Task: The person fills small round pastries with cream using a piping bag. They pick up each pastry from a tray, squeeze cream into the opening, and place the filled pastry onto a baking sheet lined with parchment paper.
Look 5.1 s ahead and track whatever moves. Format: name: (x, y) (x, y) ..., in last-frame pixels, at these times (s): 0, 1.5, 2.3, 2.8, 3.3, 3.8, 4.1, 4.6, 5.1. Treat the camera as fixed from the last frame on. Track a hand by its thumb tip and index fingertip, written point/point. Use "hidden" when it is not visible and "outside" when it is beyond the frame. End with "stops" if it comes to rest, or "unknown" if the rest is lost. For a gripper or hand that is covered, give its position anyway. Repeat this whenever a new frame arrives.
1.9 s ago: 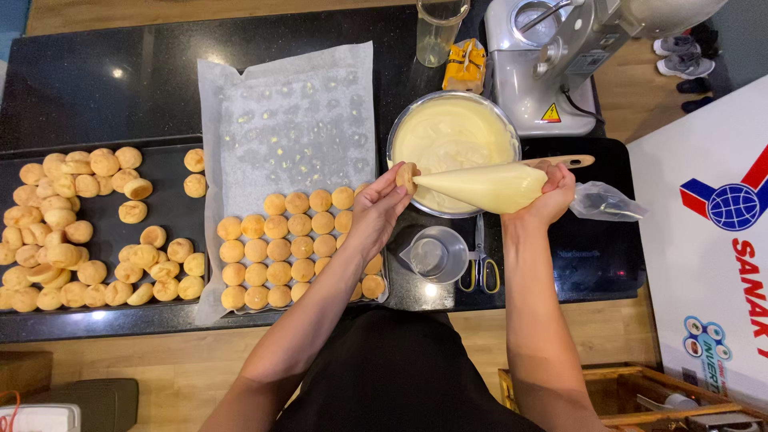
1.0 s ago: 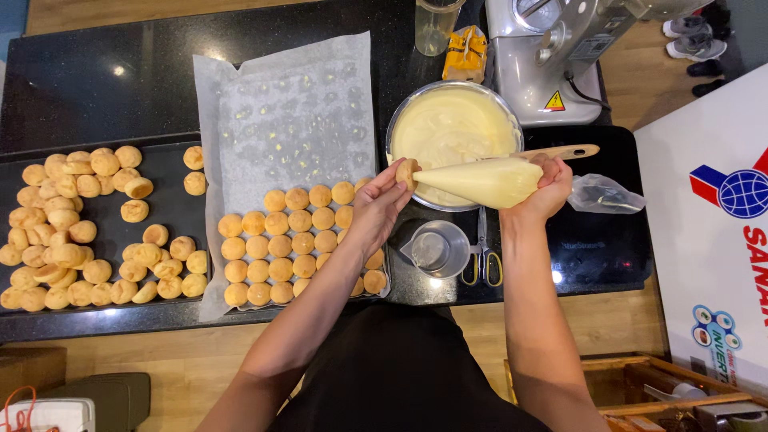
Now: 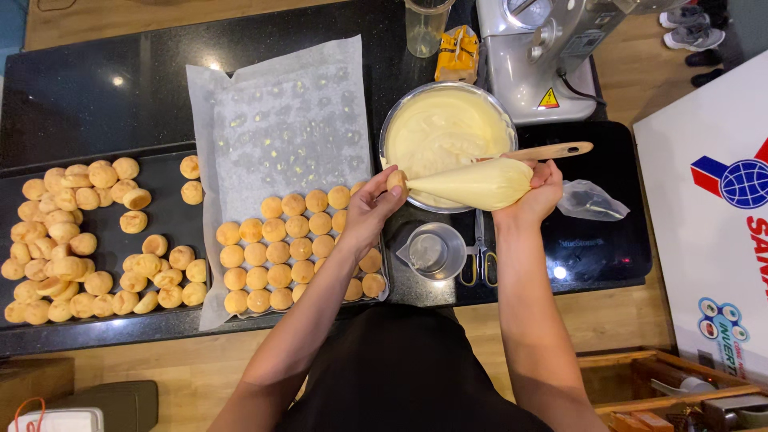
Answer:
cream-filled piping bag: (480, 184) (519, 178) (499, 164) (421, 156) (440, 161) (446, 174) (446, 176) (464, 185) (466, 188)
small round golden pastry: (396, 182) (255, 191) (243, 211) stops
small round golden pastry: (155, 246) (155, 246) (170, 236) (179, 230) (179, 225) (315, 180) (352, 178) (378, 184) (383, 187)
left hand: (398, 188)/(396, 166) (259, 187)/(252, 180) (156, 248)/(145, 240) (178, 227)/(178, 240) (184, 226)/(181, 226) (304, 190)/(310, 182) (340, 181)/(350, 164) (368, 189)/(376, 171) (374, 189)/(382, 173)
right hand: (552, 163)/(539, 184) (572, 171)/(562, 159) (551, 140)/(514, 127) (465, 133)/(449, 122) (488, 149)/(487, 154) (508, 148)/(505, 169) (519, 149)/(510, 180) (543, 146)/(530, 181) (543, 151)/(531, 184)

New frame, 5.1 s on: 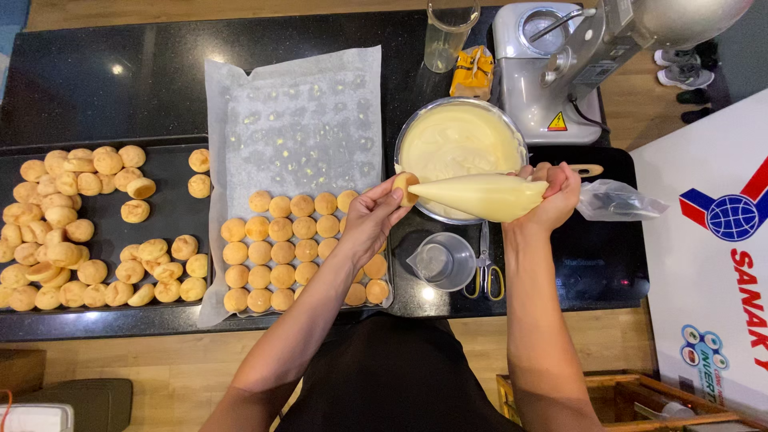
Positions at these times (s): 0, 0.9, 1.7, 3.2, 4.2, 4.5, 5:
cream-filled piping bag: (486, 196) (495, 205) (518, 218) (547, 208) (521, 171) (520, 174) (454, 184)
small round golden pastry: (406, 188) (412, 193) (379, 164) hidden (234, 204) stops
small round golden pastry: (152, 250) (152, 250) (152, 250) (152, 250) (152, 250) (155, 250) (301, 185)
left hand: (397, 190)/(404, 175) (410, 195)/(414, 177) (385, 166)/(379, 153) (252, 207)/(261, 192) (190, 228)/(176, 219) (191, 225)/(182, 217) (297, 189)/(299, 175)
right hand: (564, 165)/(551, 196) (560, 197)/(555, 217) (582, 218)/(576, 237) (603, 214)/(597, 221) (570, 162)/(552, 147) (568, 161)/(553, 147) (510, 163)/(502, 163)

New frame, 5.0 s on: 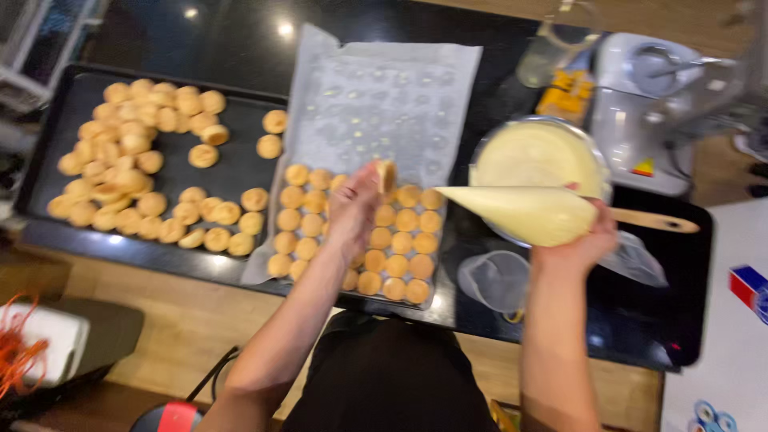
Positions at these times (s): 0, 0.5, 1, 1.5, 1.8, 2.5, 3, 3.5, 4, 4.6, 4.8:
cream-filled piping bag: (530, 212) (553, 217) (561, 224) (562, 225) (561, 227) (569, 233) (563, 232) (607, 265) (607, 235) (554, 202) (541, 202)
small round golden pastry: (384, 176) (473, 193) (482, 201) (484, 203) (487, 205) (493, 206) (482, 203) (447, 177) (430, 186) stops
left hand: (376, 179)/(379, 165) (451, 193)/(462, 177) (467, 199)/(478, 187) (469, 202)/(480, 190) (473, 203)/(482, 191) (482, 211)/(487, 192) (466, 202)/(475, 194) (445, 182)/(446, 165) (353, 172)/(347, 159) (243, 228)/(224, 216) (223, 221)/(217, 215)
right hand: (599, 207)/(591, 205) (645, 215)/(627, 236) (674, 209)/(639, 240) (669, 212)/(636, 241) (669, 211)/(635, 243) (661, 236)/(638, 255) (655, 243)/(634, 261) (701, 284)/(678, 303) (671, 248)/(672, 239) (614, 202)/(614, 192) (599, 200)/(599, 189)

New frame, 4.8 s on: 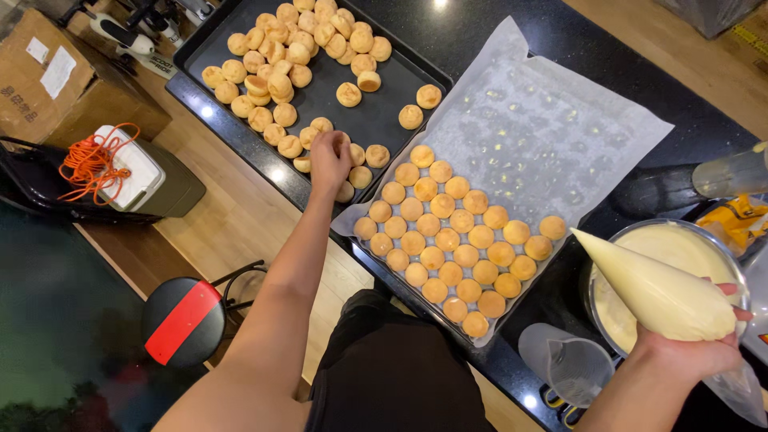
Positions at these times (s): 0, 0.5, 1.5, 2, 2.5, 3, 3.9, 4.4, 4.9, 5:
cream-filled piping bag: (662, 294) (662, 295) (677, 322) (691, 335) (693, 339) (694, 344) (683, 343) (679, 342) (667, 342) (667, 342)
small round golden pastry: (340, 142) (331, 146) (617, 245) (630, 260) (632, 264) (635, 268) (631, 270) (629, 269) (620, 268) (618, 268)
left hand: (345, 144)/(342, 136) (341, 148)/(334, 141) (607, 230)/(632, 236) (620, 253)/(642, 254) (625, 254)/(647, 258) (627, 257)/(651, 264) (624, 260)/(645, 268) (621, 260)/(640, 265) (620, 272)/(628, 258) (619, 271)/(627, 257)
right hand: (733, 327)/(747, 318) (734, 325)/(744, 320) outside/(750, 385) outside outside outside outside/(759, 404) outside/(750, 405) outside/(735, 397) outside/(735, 397)

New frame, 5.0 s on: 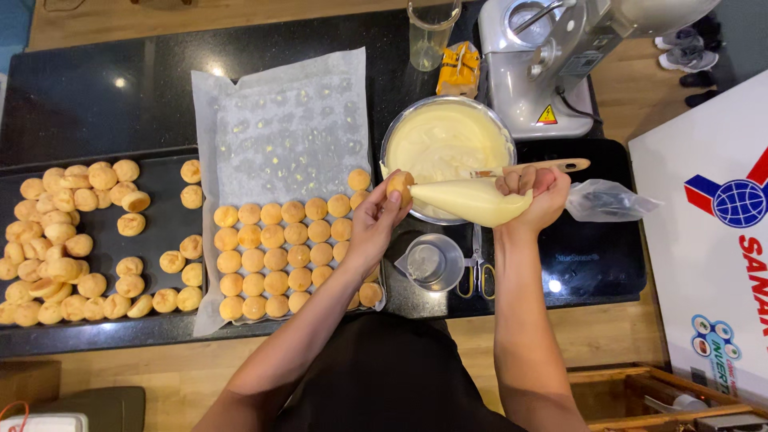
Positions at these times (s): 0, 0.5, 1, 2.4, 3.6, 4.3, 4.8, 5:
cream-filled piping bag: (480, 200) (480, 198) (492, 192) (515, 203) (517, 207) (521, 198) (468, 136) (467, 141)
small round golden pastry: (400, 187) (400, 191) (370, 177) (335, 161) (347, 163) (341, 175) stops
left hand: (395, 191)/(402, 172) (401, 197)/(402, 176) (362, 177)/(368, 168) (329, 156)/(334, 149) (344, 158)/(345, 150) (354, 159)/(346, 139) (498, 60)/(526, 83) (491, 65)/(511, 97)
right hand: (555, 167)/(541, 196) (550, 173)/(544, 193) (558, 183)/(553, 202) (579, 196)/(575, 217) (587, 195)/(580, 217) (615, 179)/(592, 204) (467, 135)/(464, 123) (477, 120)/(459, 111)

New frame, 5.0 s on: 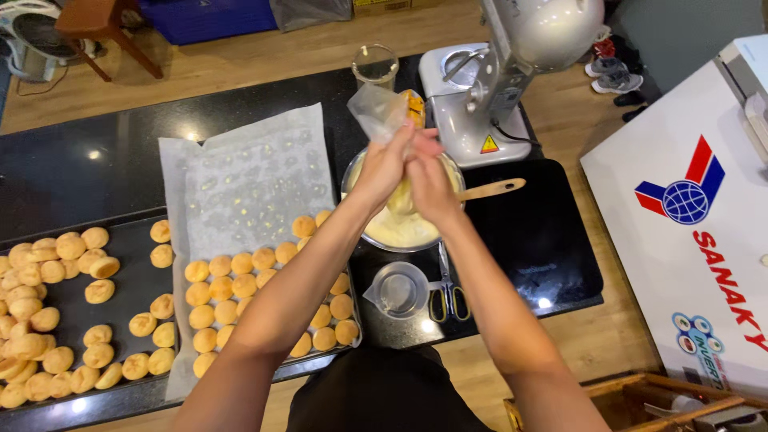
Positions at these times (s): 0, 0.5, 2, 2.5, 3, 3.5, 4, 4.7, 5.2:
cream-filled piping bag: (402, 182) (424, 171) (466, 210) (503, 237) (453, 195) (328, 208) (272, 240) (291, 240) (326, 229)
small round golden pastry: (143, 324) (143, 324) (143, 324) (143, 324) (143, 324) (150, 324) (157, 325) (204, 281) (256, 248)
left hand: (407, 118)/(431, 141) (437, 147)/(437, 166) (454, 230)/(459, 186) (302, 207)/(296, 182) (177, 321)/(170, 321) (165, 311)/(152, 306) (158, 327)/(140, 322) (190, 292)/(188, 278) (247, 261)/(246, 237)
right hand: (409, 162)/(393, 157) (421, 177)/(418, 161) (494, 188)/(464, 189) (572, 236)/(542, 241) (491, 186)/(475, 177) (361, 180)/(342, 178) (298, 202)/(291, 220) (339, 199)/(318, 224) (392, 183)/(369, 211)

